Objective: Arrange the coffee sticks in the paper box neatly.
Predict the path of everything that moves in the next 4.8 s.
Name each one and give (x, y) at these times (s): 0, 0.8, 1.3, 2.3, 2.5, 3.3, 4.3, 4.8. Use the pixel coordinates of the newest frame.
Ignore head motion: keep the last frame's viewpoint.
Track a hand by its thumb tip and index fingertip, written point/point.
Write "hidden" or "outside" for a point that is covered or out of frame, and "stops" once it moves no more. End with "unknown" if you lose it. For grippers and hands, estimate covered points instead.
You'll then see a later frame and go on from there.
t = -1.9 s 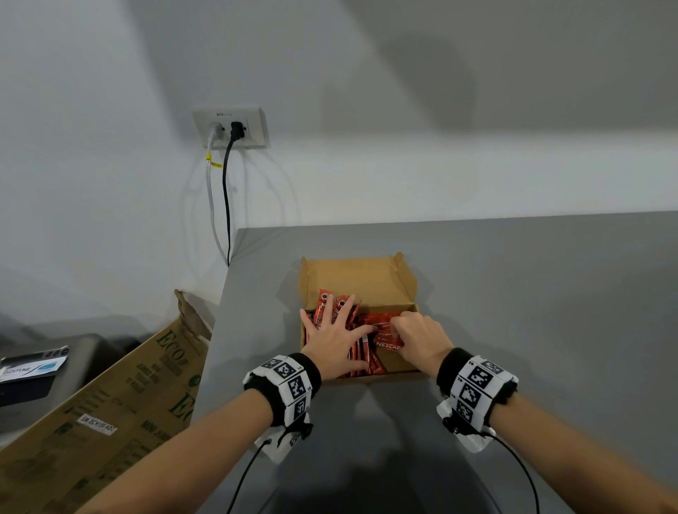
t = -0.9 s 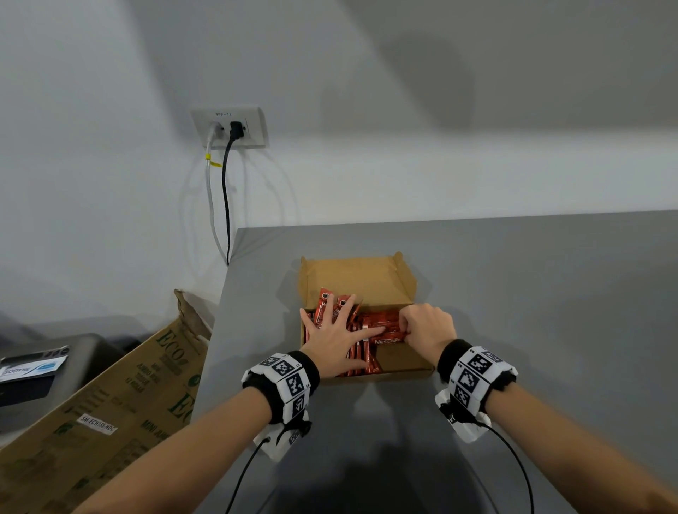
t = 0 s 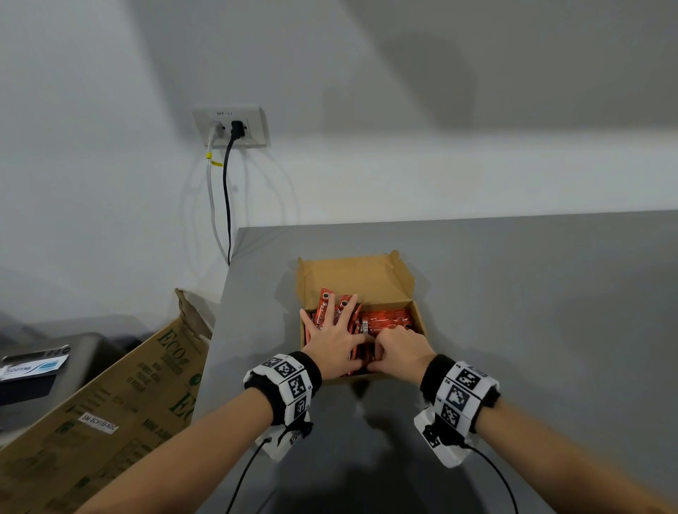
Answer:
red Nescafe coffee stick: (370, 357) (369, 356) (387, 357) (398, 313) (400, 320) (389, 343) stops
right hand: (367, 362)/(377, 358) (371, 365)/(375, 359) (398, 352)/(398, 356) (395, 315)/(392, 329) (393, 324)/(392, 320) (386, 345)/(389, 330) (405, 347)/(403, 345) (399, 340)/(399, 338)

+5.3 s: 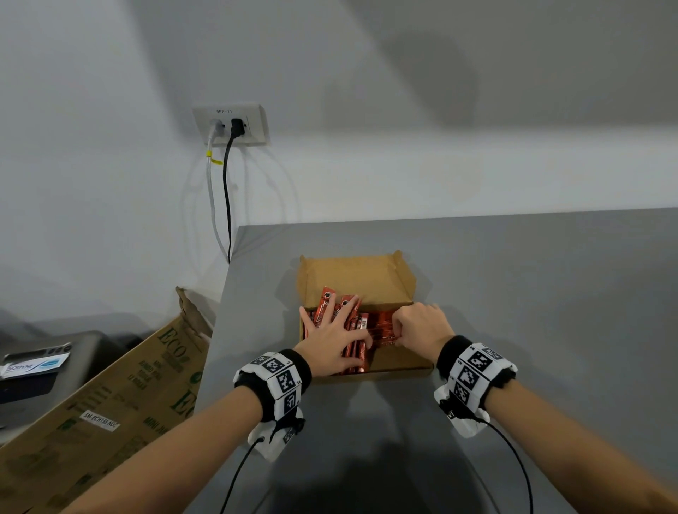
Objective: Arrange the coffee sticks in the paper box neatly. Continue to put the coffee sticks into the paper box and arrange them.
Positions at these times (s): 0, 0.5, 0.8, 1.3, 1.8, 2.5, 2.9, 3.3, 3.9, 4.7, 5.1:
red Nescafe coffee stick: hidden hidden hidden hidden (365, 353) (405, 314) (395, 310) (355, 331) (395, 311) (348, 296) (349, 269)
bunch of red coffee sticks: hidden hidden hidden hidden hidden hidden hidden hidden hidden (309, 312) (326, 306)
left hand: (361, 360)/(366, 347) (361, 364)/(368, 341) (361, 364)/(367, 340) (361, 365)/(366, 342) (357, 362)/(362, 336) (364, 357)/(373, 299) (359, 350)/(347, 289) (352, 349)/(351, 293) (326, 307)/(301, 262) (321, 294)/(323, 301) (344, 290)/(345, 304)
right hand: (397, 335)/(396, 333) (402, 333)/(400, 333) (405, 330)/(400, 330) (385, 336)/(395, 329) (358, 343)/(366, 347) (408, 322)/(415, 327) (401, 325)/(391, 317) (338, 343)/(342, 339) (385, 315)/(381, 323) (342, 301)/(345, 313) (341, 274)/(336, 281)

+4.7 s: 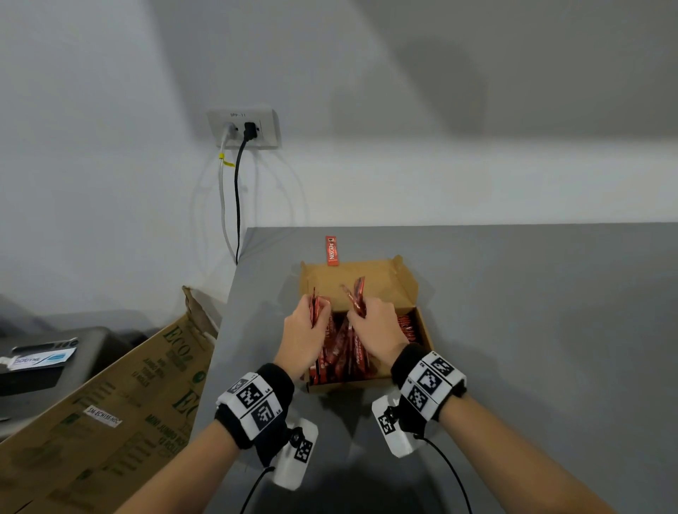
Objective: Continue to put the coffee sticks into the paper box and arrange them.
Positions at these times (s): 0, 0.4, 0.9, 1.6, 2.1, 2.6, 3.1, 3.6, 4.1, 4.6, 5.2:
red Nescafe coffee stick: (355, 301) (357, 274) hidden hidden hidden hidden hidden hidden hidden hidden hidden
red Nescafe coffee stick: (332, 252) (332, 252) (332, 252) (332, 252) (328, 248) (328, 254) (322, 302) (357, 313) (389, 300) (392, 350) (388, 351)
bunch of red coffee sticks: (316, 316) (333, 311) (312, 317) (263, 301) (259, 309) (269, 291) (281, 308) (305, 335) (354, 345) (336, 328) (342, 330)
left hand: (328, 299)/(330, 306) (352, 295)/(351, 309) (328, 290)/(335, 312) (268, 276)/(278, 285) (267, 288)/(254, 275) (286, 268)/(281, 271) (307, 282)/(308, 292) (328, 311)/(326, 315) (384, 334)/(378, 329) (348, 323)/(347, 321) (354, 329)/(353, 326)
right hand: (349, 306)/(351, 318) (349, 279)/(344, 285) (316, 321)/(314, 312) (323, 285)/(319, 274) (326, 254)/(324, 251) (327, 246)/(334, 251) (323, 302)/(326, 295) (384, 317)/(378, 296) (391, 306)/(396, 297) (403, 345)/(394, 350) (409, 345)/(399, 348)

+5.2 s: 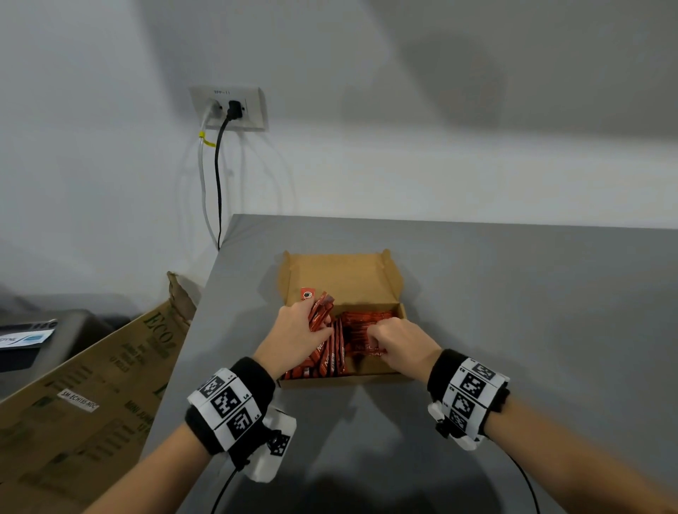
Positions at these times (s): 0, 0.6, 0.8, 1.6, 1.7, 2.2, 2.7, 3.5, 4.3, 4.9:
bunch of red coffee sticks: (317, 323) (320, 324) (324, 324) (320, 309) (306, 308) (305, 300) (327, 311) (361, 337) (360, 334) (337, 314)
red Nescafe coffee stick: hidden hidden hidden (358, 286) (366, 283) (381, 283) (378, 305) (387, 355) (384, 345) (369, 354)
red Nescafe coffee stick: hidden hidden hidden (343, 292) (351, 289) (336, 297) (346, 334) hidden hidden (377, 328)
left hand: (330, 323)/(329, 320) (337, 325)/(334, 317) (341, 327)/(337, 320) (337, 295)/(343, 285) (322, 291)/(329, 284) (329, 287)/(327, 296) (361, 322)/(353, 320) (358, 350)/(358, 343) (362, 347)/(359, 338) (358, 318)/(360, 314)
right hand: (389, 342)/(378, 345) (392, 339)/(385, 336) (387, 340)/(384, 339) (353, 301)/(349, 300) (357, 301)/(354, 294) (379, 295)/(367, 285) (368, 314)/(373, 321) (394, 350)/(398, 348) (389, 348)/(395, 338) (382, 343)/(379, 289)

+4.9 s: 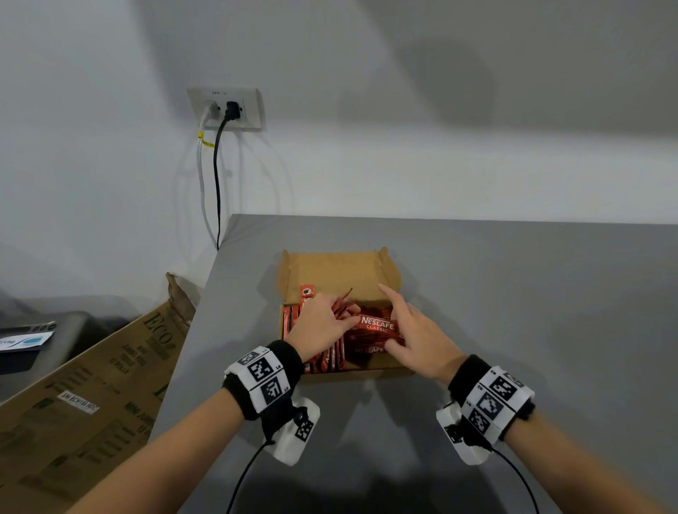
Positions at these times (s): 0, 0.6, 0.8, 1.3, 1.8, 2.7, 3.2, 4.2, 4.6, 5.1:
bunch of red coffee sticks: (337, 311) (341, 327) (346, 333) (351, 332) (352, 325) (363, 348) (363, 341) (341, 314) (304, 298) (320, 304)
red Nescafe coffee stick: (376, 323) (371, 347) (370, 351) (368, 351) (367, 352) hidden hidden hidden hidden hidden
red Nescafe coffee stick: hidden hidden hidden hidden hidden hidden hidden (361, 306) (374, 314) (366, 321)
left hand: (357, 314)/(359, 310) (354, 343)/(350, 342) (350, 344)/(348, 348) (353, 348)/(354, 340) (357, 335)/(358, 334) (362, 353)/(356, 350) (359, 346)/(360, 338) (364, 331)/(362, 308) (321, 287)/(326, 285) (345, 314)/(346, 313)
right hand: (382, 338)/(378, 286) (394, 344)/(387, 339) (389, 348)/(390, 345) (390, 350)/(388, 344) (387, 354)/(387, 337) (377, 361)/(393, 356) (383, 353)/(388, 351) (367, 306)/(364, 303) (390, 307)/(385, 302) (384, 327)/(372, 308)

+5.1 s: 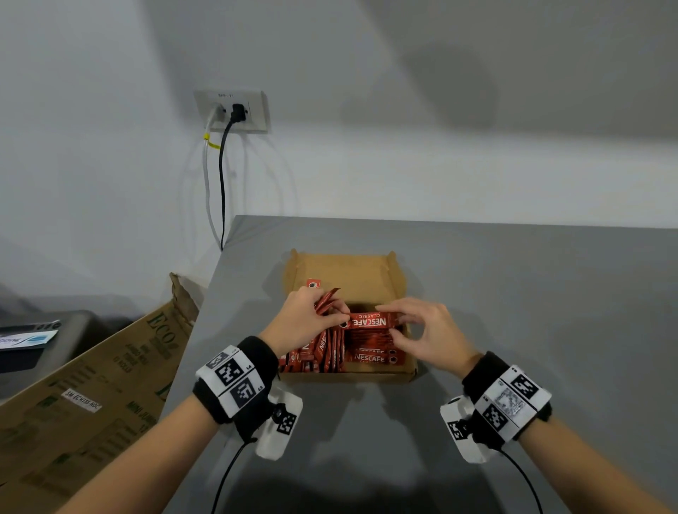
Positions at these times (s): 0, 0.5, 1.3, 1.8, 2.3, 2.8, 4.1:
bunch of red coffee sticks: (323, 304) (343, 305) (342, 320) (344, 323) (341, 304) (330, 289) (345, 308)
red Nescafe coffee stick: (369, 321) (379, 289) (374, 357) (371, 361) hidden hidden hidden
red Nescafe coffee stick: hidden hidden hidden hidden hidden (359, 285) (372, 295)
left hand: (348, 314)/(349, 314) (370, 300)/(366, 305) (350, 323)/(359, 320) (353, 324)/(362, 322) (354, 288)/(365, 287) (342, 284)/(342, 258) (369, 307)/(367, 299)
right hand: (386, 328)/(374, 309) (369, 301)/(366, 295) (391, 351)/(382, 350) (386, 352)/(384, 348) (350, 330)/(358, 329) (356, 306)/(355, 290) (373, 296)/(384, 272)

